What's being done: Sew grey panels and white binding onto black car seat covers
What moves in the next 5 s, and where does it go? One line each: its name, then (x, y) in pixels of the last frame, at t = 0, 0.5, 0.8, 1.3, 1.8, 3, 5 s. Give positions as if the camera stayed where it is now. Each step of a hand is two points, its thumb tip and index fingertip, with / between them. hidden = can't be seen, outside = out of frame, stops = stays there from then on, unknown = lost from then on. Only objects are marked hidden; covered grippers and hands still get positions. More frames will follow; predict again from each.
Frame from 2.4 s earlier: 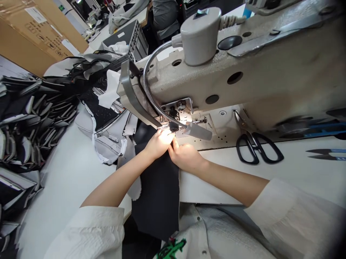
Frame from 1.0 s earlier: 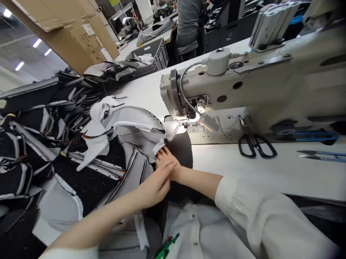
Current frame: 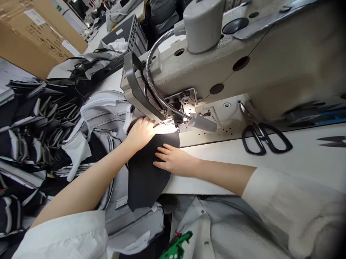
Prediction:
black and grey car seat cover: (116, 147) (119, 145) (118, 146) (123, 147) (124, 148) (115, 155) (126, 164)
left hand: (154, 129)/(161, 124) (164, 135)/(175, 130) (165, 136)/(175, 131) (164, 139)/(175, 129) (172, 137)/(176, 131) (138, 156)/(134, 140) (162, 171)/(171, 159)
right hand: (165, 167)/(156, 164) (179, 173)/(166, 169) (178, 168)/(166, 166) (165, 172)/(156, 169) (164, 173)/(155, 168) (172, 172)/(154, 170) (162, 146)/(161, 146)

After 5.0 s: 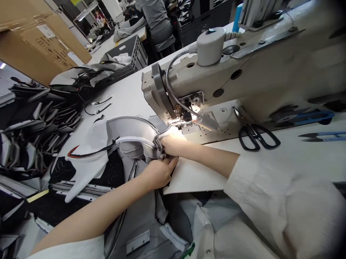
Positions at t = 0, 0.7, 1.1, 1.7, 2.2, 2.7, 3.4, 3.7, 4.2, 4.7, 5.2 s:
black and grey car seat cover: (132, 164) (139, 172) (138, 172) (144, 161) (149, 167) (145, 151) (145, 150) (140, 157) (140, 151) stops
left hand: (167, 171)/(176, 159) (158, 160)/(172, 147) (157, 159)/(173, 146) (172, 165)/(180, 146) (172, 145)/(180, 138) (179, 136)/(178, 142) (180, 138)/(180, 138) (168, 173)/(168, 146) (171, 157)/(174, 152) (168, 154)/(173, 151) (170, 150)/(176, 142)
right hand: (167, 147)/(166, 147) (165, 172)/(165, 173) (161, 177)/(161, 178) (177, 181)/(176, 179) (180, 158)/(175, 157) (182, 152)/(178, 152) (189, 171)/(183, 164) (154, 227)/(136, 213) (173, 150)/(165, 138) (165, 156)/(159, 147) (180, 165)/(173, 158)

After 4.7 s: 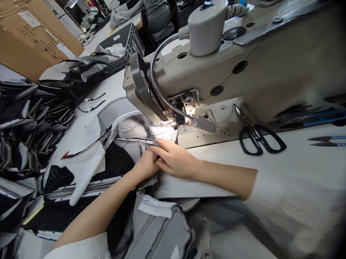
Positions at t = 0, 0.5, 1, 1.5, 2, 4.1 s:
black and grey car seat cover: (132, 151) (133, 152) (137, 146) (139, 146) (139, 142) (121, 172)
left hand: (162, 156)/(168, 152) (165, 152)/(171, 142) (170, 145)/(176, 145) (171, 147)/(177, 139) (169, 145)/(176, 137) (105, 175)/(103, 161)
right hand: (158, 159)/(152, 149) (175, 169)/(167, 161) (166, 177)/(162, 156) (161, 172)/(163, 170) (161, 168)/(162, 165) (137, 150)/(143, 130)

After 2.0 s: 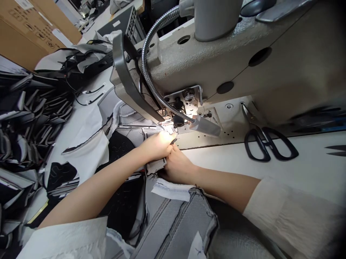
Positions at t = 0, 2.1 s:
black and grey car seat cover: (135, 140) (117, 172)
left hand: (167, 144)/(175, 136) (101, 175)/(99, 159)
right hand: (159, 169)/(159, 165) (133, 150)/(140, 129)

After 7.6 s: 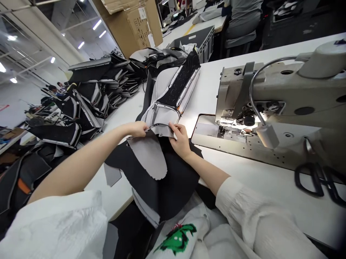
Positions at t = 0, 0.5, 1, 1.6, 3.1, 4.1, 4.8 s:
black and grey car seat cover: (159, 133) (164, 131) (159, 132) (166, 134) (181, 130) (187, 132) (186, 131)
left hand: (142, 136)/(144, 138) (149, 128)/(147, 130) (148, 130)/(140, 131) (159, 146)/(163, 129) (201, 141)/(208, 140) (208, 145)/(216, 146) (211, 145)/(217, 144)
right hand: (172, 135)/(168, 123) (178, 139)/(172, 138) (176, 141)/(175, 145) (185, 153)/(177, 141) (202, 185)/(193, 170) (218, 140)/(217, 142) (220, 143)/(217, 139)

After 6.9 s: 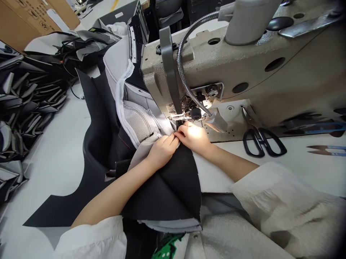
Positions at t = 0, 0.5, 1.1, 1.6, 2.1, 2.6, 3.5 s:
right hand: (176, 132)/(180, 133) (180, 131)/(181, 135) (182, 135)/(174, 133) (198, 157)/(186, 153) (190, 139)/(181, 138) (186, 139)/(177, 132) (188, 156)/(180, 157)

